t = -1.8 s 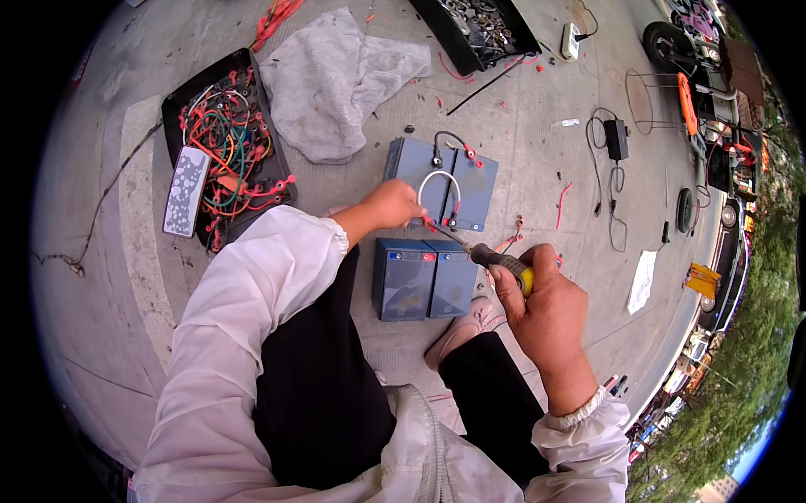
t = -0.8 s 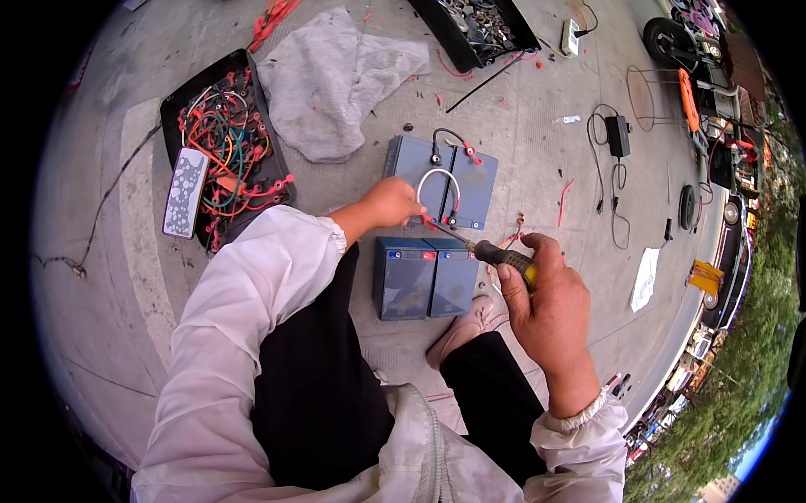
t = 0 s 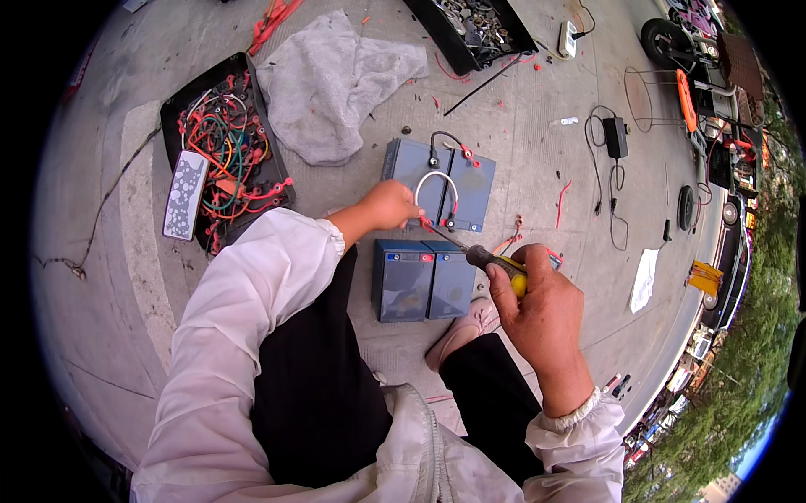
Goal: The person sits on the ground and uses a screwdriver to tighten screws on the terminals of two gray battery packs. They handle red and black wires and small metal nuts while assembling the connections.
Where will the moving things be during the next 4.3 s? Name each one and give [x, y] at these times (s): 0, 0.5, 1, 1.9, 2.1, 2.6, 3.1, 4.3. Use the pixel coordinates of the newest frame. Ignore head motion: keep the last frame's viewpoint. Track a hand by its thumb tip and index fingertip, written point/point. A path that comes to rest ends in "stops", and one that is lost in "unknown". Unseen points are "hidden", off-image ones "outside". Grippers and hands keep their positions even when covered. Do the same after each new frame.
right hand: [501, 278]/[520, 263] [493, 277]/[512, 244] [503, 271]/[529, 262] stops

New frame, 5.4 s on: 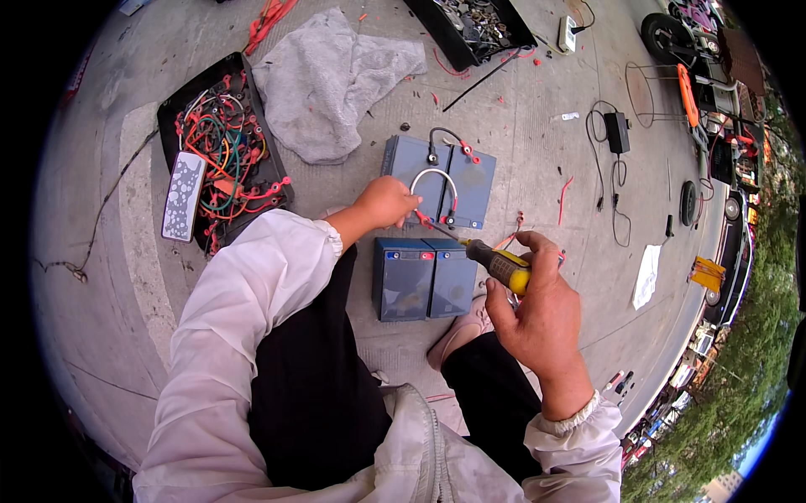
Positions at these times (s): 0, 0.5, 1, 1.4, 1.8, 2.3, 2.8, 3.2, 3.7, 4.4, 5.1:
yellow and gray screwdriver: [481, 253] [482, 254] [479, 256] [480, 254] [484, 256] [509, 258] [504, 259] [502, 261] [499, 263] [512, 254] [507, 251]
right hand: [493, 276]/[524, 254] [487, 278]/[523, 259] [495, 287]/[522, 268] [490, 278]/[518, 265] [500, 279]/[527, 264] [527, 276]/[548, 268] [517, 285]/[537, 268] [518, 290]/[534, 268] [515, 296]/[529, 268] [525, 270]/[537, 255] [521, 274]/[537, 256]

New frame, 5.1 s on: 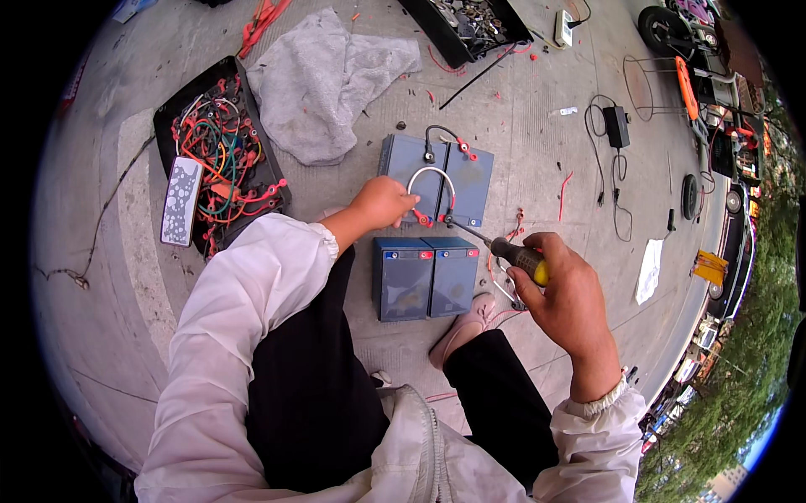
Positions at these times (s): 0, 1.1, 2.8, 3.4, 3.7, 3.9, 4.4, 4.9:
yellow and gray screwdriver: [504, 249] [506, 246] [633, 452] [620, 477] [487, 450] [428, 441] [461, 433] [588, 480]
handful of small metal screws: hidden hidden [306, 466] [330, 392] [334, 370] [328, 367] [329, 407] [336, 424]
left hand: [418, 198]/[402, 215] [409, 190]/[403, 207] [293, 463]/[319, 462] [340, 367]/[348, 378] [349, 349]/[365, 350] [341, 349]/[357, 346] [340, 385]/[345, 392] [342, 409]/[351, 405]
right hand: [518, 271]/[535, 253] [519, 264]/[547, 248] [627, 447]/[616, 443] [618, 477]/[615, 463] [483, 447]/[482, 445] [423, 435]/[418, 435] [457, 427]/[453, 427] [583, 474]/[578, 469]

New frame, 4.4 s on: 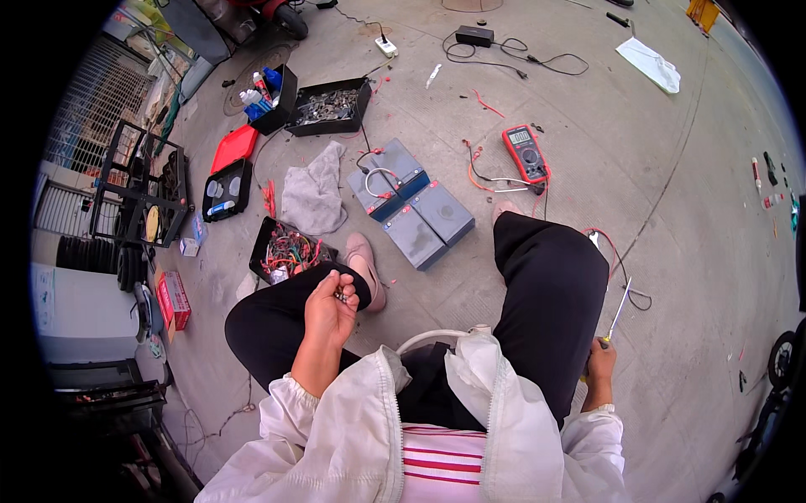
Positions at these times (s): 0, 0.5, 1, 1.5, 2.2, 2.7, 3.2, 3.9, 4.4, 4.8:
yellow and gray screwdriver: [606, 340] [649, 195] [478, 106] [483, 102] [390, 152] [333, 311] [341, 330] [339, 261] [342, 267] [348, 272]
black jumper wire with red end: [361, 157] [361, 157] [361, 157] [374, 160] [300, 155] [329, 320] [343, 339] [364, 335] [371, 339] [375, 343]
handful of small metal screws: [340, 296] [344, 303] [270, 196] [288, 181] [321, 158] [340, 255] [363, 340] hidden hidden hidden
left hand: [332, 271]/[337, 274] [334, 281]/[339, 278] [266, 170]/[274, 172] [367, 161]/[365, 157] [303, 131]/[321, 132] [322, 291]/[341, 286] [340, 319]/[360, 319] [339, 317]/[354, 305] [347, 320]/[356, 299] [355, 322]/[362, 302]
right hand: [594, 336]/[593, 340] [621, 193]/[620, 201] [449, 121]/[460, 130] [455, 123]/[466, 130] [372, 174]/[374, 167] [366, 315]/[352, 294] [362, 347]/[351, 327] [346, 301]/[345, 290] [352, 293]/[354, 286] [358, 298]/[366, 282]

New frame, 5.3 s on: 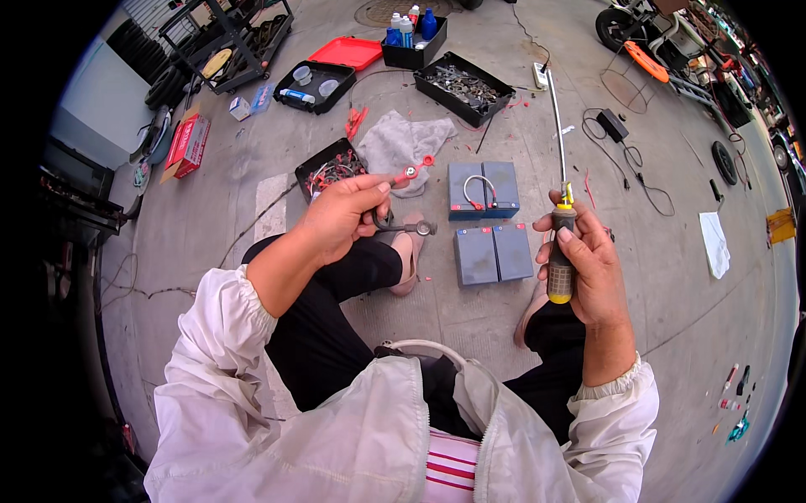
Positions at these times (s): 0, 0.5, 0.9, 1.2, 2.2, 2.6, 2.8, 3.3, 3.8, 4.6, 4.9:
yellow and gray screwdriver: [564, 211] [564, 193] [519, 207] [485, 188] [486, 190] [489, 189] [481, 191] [476, 187] [472, 183] [469, 177] [468, 177]
black jumper wire with red end: [382, 224] [419, 205] [440, 239] stops
single terminal screw: [411, 172] [443, 182] [456, 217] [456, 212] [458, 212] [457, 211] [457, 213] [446, 175] [444, 175] stops
left hand: [390, 187]/[407, 184] [426, 185]/[434, 188] [444, 222]/[452, 224] [445, 219]/[454, 217] [447, 220]/[455, 218] [447, 220]/[456, 217] [447, 223]/[457, 220] [449, 220]/[456, 221] [450, 221]/[454, 226] stops
right hand: [562, 233]/[555, 200] [568, 234]/[569, 196] [537, 225]/[537, 200] [504, 204]/[504, 182] [504, 200]/[508, 181] [507, 196]/[513, 181] [500, 205]/[499, 183] [495, 205]/[489, 180] [483, 199]/[486, 177] [478, 190]/[484, 168] [481, 187]/[481, 167]

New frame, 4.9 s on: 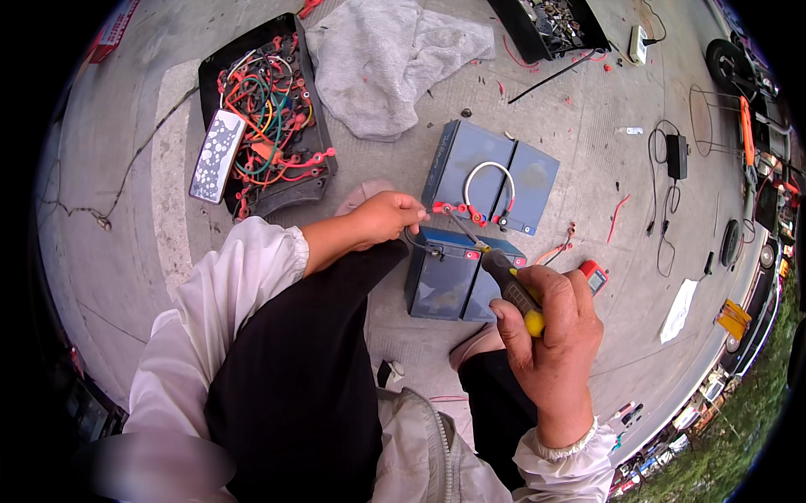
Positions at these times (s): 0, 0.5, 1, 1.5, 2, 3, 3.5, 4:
left hand: [423, 213]/[426, 221] [424, 217]/[421, 228] [420, 228]/[410, 241] [420, 226]/[413, 240] [420, 223]/[412, 239] [420, 222]/[412, 237] [420, 222]/[412, 236] [419, 230]/[411, 240]
right hand: [508, 306]/[533, 269] [522, 300]/[548, 262] [504, 297]/[543, 264] [519, 305]/[547, 267] [517, 298]/[544, 261] [518, 300]/[541, 271] [516, 297]/[548, 257] [512, 298]/[542, 254]

